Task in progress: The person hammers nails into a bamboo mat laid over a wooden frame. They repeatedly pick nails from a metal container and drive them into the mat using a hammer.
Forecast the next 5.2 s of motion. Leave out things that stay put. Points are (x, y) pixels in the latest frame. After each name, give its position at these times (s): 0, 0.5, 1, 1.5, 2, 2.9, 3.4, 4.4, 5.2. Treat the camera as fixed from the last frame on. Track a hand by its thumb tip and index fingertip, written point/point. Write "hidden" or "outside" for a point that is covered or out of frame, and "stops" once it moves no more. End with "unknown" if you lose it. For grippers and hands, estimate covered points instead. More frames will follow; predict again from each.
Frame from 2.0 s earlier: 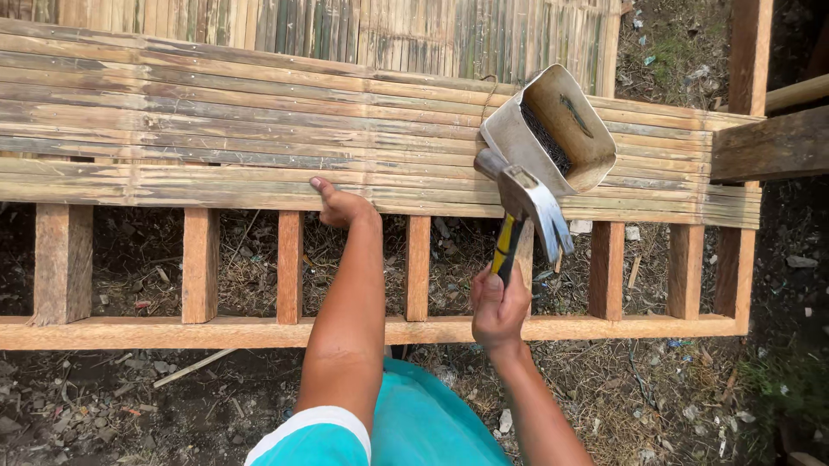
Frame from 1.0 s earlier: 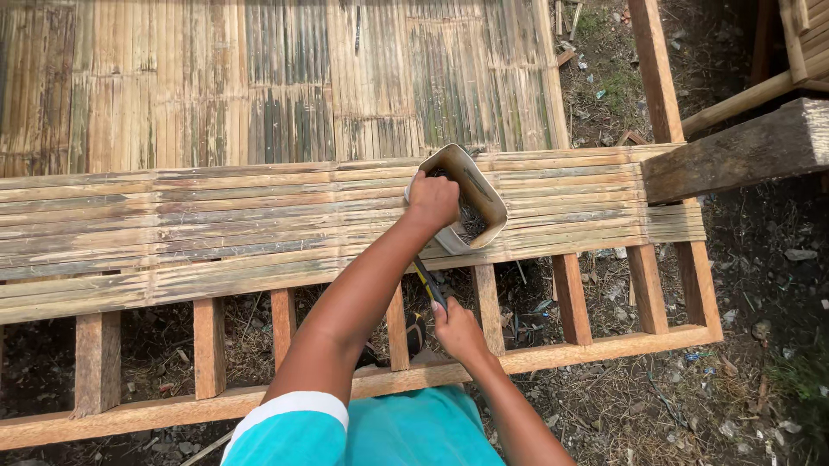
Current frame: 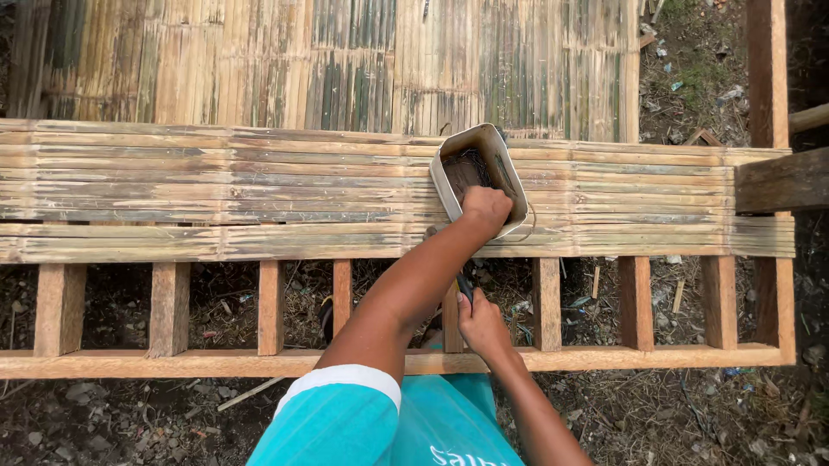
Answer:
claw hammer with black and yellow handle: (462, 281) (368, 261) (345, 248) (339, 243) (376, 254) (378, 253) (372, 251) (371, 245) (385, 242)
long split bamboo mat strip: (269, 242) (269, 242) (269, 242) (269, 242) (282, 227) (273, 229) (286, 229) (287, 229) (258, 233)
left hand: (494, 215)/(495, 214) (322, 197)/(328, 199) (342, 212)/(345, 212) (341, 215)/(345, 215) (233, 225)/(231, 209) (231, 232)/(231, 213) (233, 226)/(223, 186) (233, 222)/(219, 181) (335, 187)/(339, 171)
right hand: (462, 295)/(471, 304) (362, 295)/(374, 303) (329, 291)/(334, 307) (318, 277)/(330, 287) (364, 287)/(373, 304) (372, 284)/(378, 307) (365, 282)/(377, 306) (355, 278)/(363, 280) (378, 273)/(391, 285)

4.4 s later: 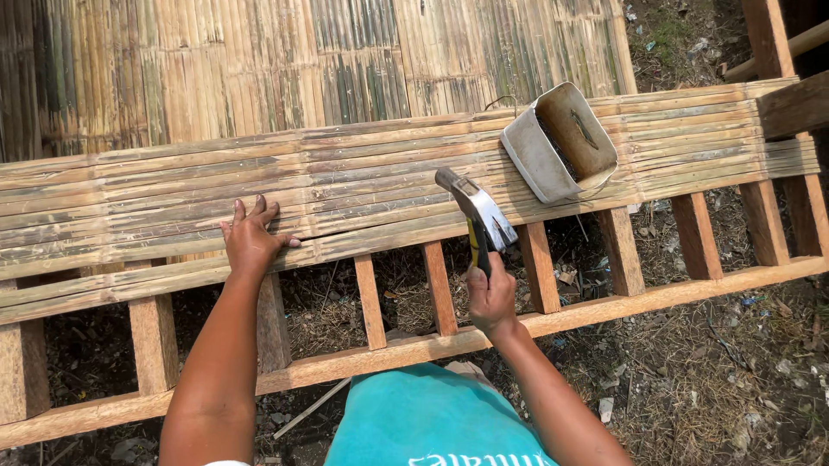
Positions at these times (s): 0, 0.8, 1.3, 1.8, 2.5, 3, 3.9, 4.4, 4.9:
claw hammer with black and yellow handle: (479, 233) (466, 233) (442, 213) (475, 264) (430, 230) (386, 255) (284, 263) (325, 250) (364, 259)
whitish rectangular nail container: (558, 144) (558, 144) (526, 163) (540, 160) (563, 149) stops
left hand: (305, 246)/(280, 207) (428, 185)/(429, 169) (547, 184)/(544, 182) (556, 165)/(553, 170) (312, 193)/(306, 194) (308, 230)/(307, 221) (276, 244)/(276, 240) (279, 248)/(273, 231) (229, 249)/(248, 223)
right hand: (476, 266)/(473, 269) (468, 264)/(479, 273) (474, 269)/(480, 264) (473, 268)/(479, 274) (429, 276)/(433, 279) (392, 284)/(407, 294) (299, 286)/(320, 291) (329, 279)/(346, 294) (374, 293)/(389, 307)

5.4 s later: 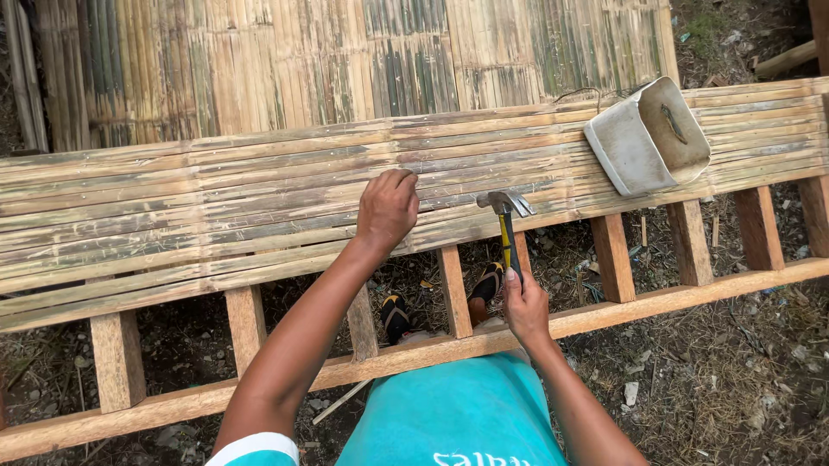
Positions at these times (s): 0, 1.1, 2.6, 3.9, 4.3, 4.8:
claw hammer with black and yellow handle: (508, 233) (552, 242) (478, 233) (501, 242) (507, 259) (482, 223)
whitish rectangular nail container: (646, 137) (599, 157) (651, 139) stops
long split bamboo mat strip: (444, 230) (444, 230) (444, 230) (451, 238) (454, 246) (447, 243)
left hand: (412, 192)/(415, 179) (617, 173)/(616, 167) (442, 212)/(441, 203) (279, 258)/(277, 246) (270, 254)/(276, 246) (266, 251)/(271, 242)
right hand: (510, 272)/(507, 289) (558, 259)/(559, 269) (495, 271)/(503, 279) (508, 276)/(515, 296) (500, 276)/(506, 281) (496, 267)/(500, 276)

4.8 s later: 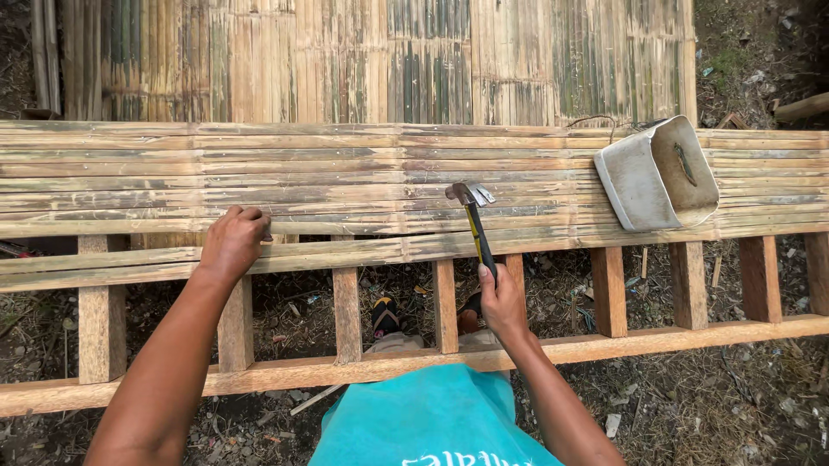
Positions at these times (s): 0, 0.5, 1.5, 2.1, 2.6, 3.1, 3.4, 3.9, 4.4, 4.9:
claw hammer with black and yellow handle: (478, 230) (501, 261) (486, 300) (383, 236) (518, 237) (540, 263) (516, 208) (536, 253) (534, 256) (518, 253)
whitish rectangular nail container: (657, 175) (657, 175) (657, 175) (657, 175) (657, 175) (649, 169) (592, 161) (630, 181) (658, 179) (664, 167)
left hand: (261, 229)/(268, 220) (260, 225)/(272, 217) (308, 185)/(297, 166) (299, 178)/(291, 160) (294, 170)/(285, 154) (648, 183)/(648, 181) (607, 198)/(601, 196) (640, 189)/(642, 190) (615, 154)/(616, 143) (483, 216)/(489, 212)
right hand: (486, 276)/(489, 286) (486, 276)/(490, 279) (443, 295)/(429, 290) (395, 273)/(406, 281) (514, 267)/(522, 279) (540, 275)/(540, 285) (538, 274)/(539, 273) (538, 275)/(536, 281) (536, 285)/(534, 302) (521, 288)/(523, 299)

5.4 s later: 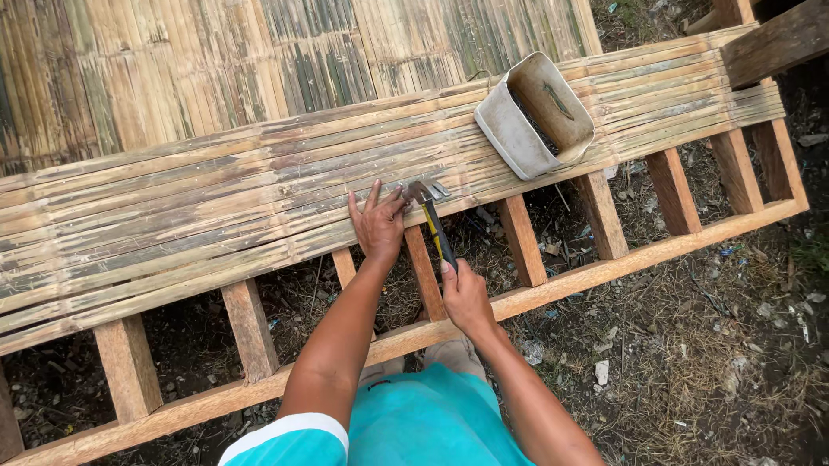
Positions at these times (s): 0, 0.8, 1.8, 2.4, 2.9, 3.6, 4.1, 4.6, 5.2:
claw hammer with black and yellow handle: (435, 227) (439, 229) (471, 243) (371, 257) (383, 237) (387, 235) (390, 252) (381, 244) (392, 248)
long split bamboo mat strip: (337, 236) (337, 236) (337, 236) (337, 236) (337, 236) (337, 236) (369, 231) (371, 229) (362, 223)
left hand: (408, 209)/(411, 210) (390, 231)/(383, 203) (558, 137)/(556, 139) (292, 237)/(288, 228) (333, 218)/(334, 212) (314, 232)/(307, 224) (201, 267)/(201, 266) (206, 267)/(205, 273) (206, 283)/(213, 282)
right hand: (443, 263)/(451, 276) (445, 259)/(455, 270) (477, 256)/(481, 261) (395, 285)/(409, 293) (392, 271)/(407, 286) (394, 279)/(402, 292) (406, 286)/(413, 303) (390, 281)/(398, 293) (402, 288)/(403, 303)

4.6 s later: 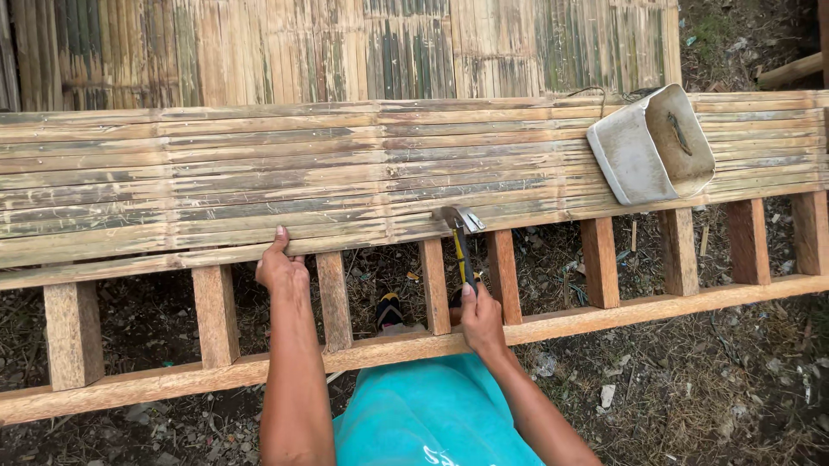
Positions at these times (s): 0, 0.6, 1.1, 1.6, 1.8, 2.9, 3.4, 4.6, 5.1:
claw hammer with black and yellow handle: (462, 250) (474, 256) (472, 252) (481, 263) (478, 252) (458, 235) (494, 247) (475, 243) (357, 254)
long split bamboo mat strip: (429, 227) (428, 221) (430, 221) (428, 232) (429, 227) (423, 229) (406, 245) stops
left hand: (282, 233)/(276, 237) (284, 249)/(289, 249) (290, 237)/(273, 234) (277, 233)/(303, 192) (278, 240)/(301, 197) (273, 235)/(293, 193) (405, 181)/(407, 180) (449, 220)/(446, 218) (309, 235)/(313, 233)
right hand: (467, 287)/(468, 300) (479, 297)/(472, 310) (477, 298)/(472, 313) (482, 300)/(479, 318) (485, 303)/(481, 319) (468, 273)/(472, 283) (506, 280)/(512, 291) (494, 274)/(500, 285) (377, 286)/(396, 300)

